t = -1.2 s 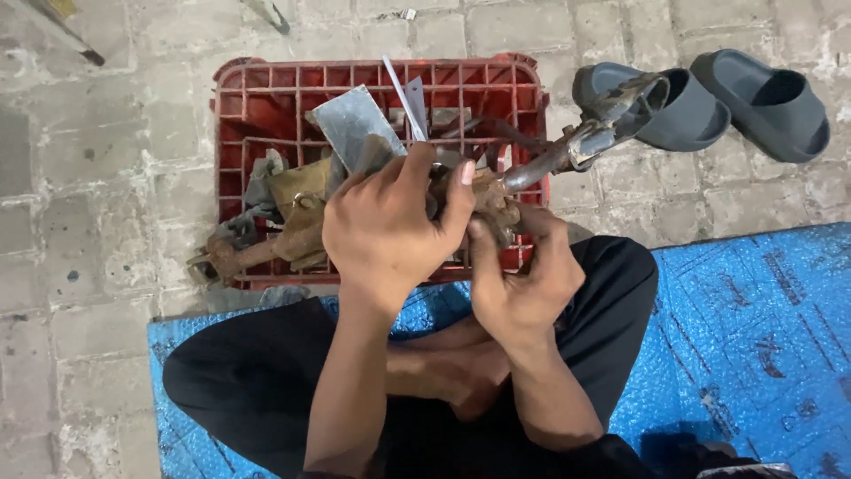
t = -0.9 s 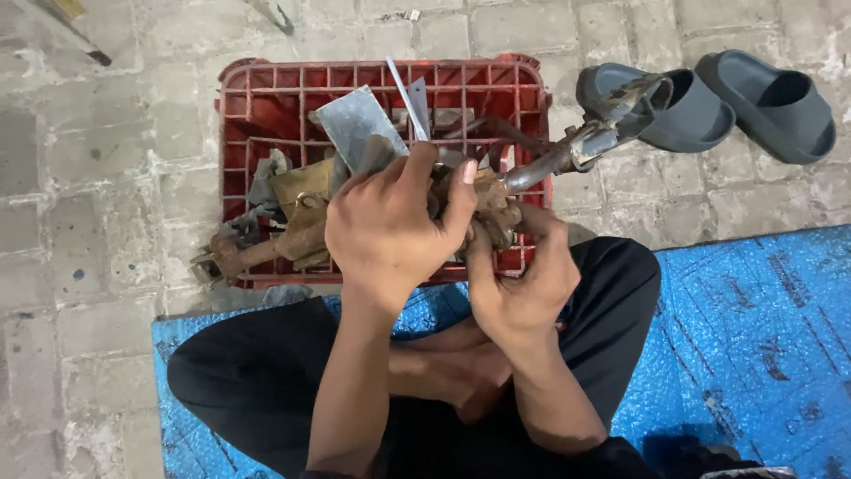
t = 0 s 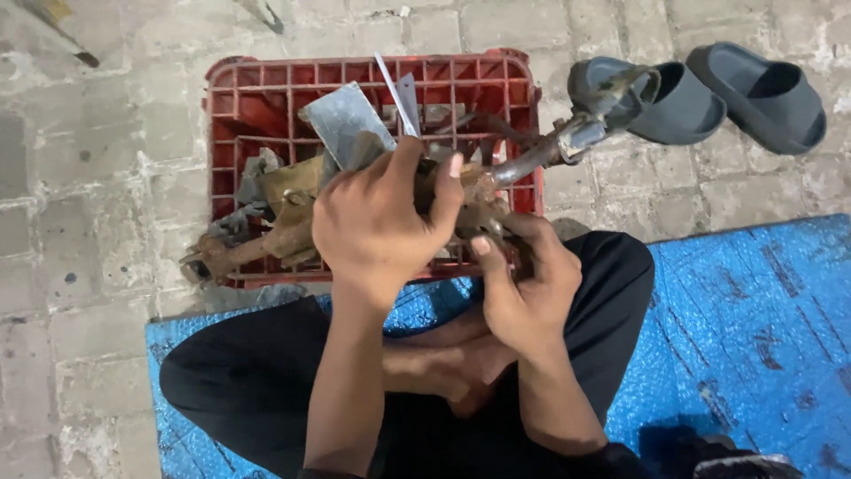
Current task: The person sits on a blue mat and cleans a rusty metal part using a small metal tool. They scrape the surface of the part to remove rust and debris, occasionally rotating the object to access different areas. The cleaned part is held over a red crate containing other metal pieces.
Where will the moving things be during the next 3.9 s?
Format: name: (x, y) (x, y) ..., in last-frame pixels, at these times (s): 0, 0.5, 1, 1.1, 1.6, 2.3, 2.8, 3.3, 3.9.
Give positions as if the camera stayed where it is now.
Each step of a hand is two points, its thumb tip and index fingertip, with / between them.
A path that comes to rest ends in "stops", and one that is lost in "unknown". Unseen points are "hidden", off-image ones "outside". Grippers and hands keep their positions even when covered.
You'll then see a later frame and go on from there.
small metal scraping tool: (484, 232) (484, 227) (493, 230) (494, 238) (490, 238) (506, 222) (493, 236) (493, 232) (512, 215)
right hand: (482, 242)/(497, 223) (486, 245)/(499, 229) (508, 236)/(499, 242) (500, 249)/(494, 239) (500, 237)/(502, 249) (505, 234)/(508, 249) (498, 240)/(505, 244) (491, 246)/(501, 244) (499, 226)/(509, 246)

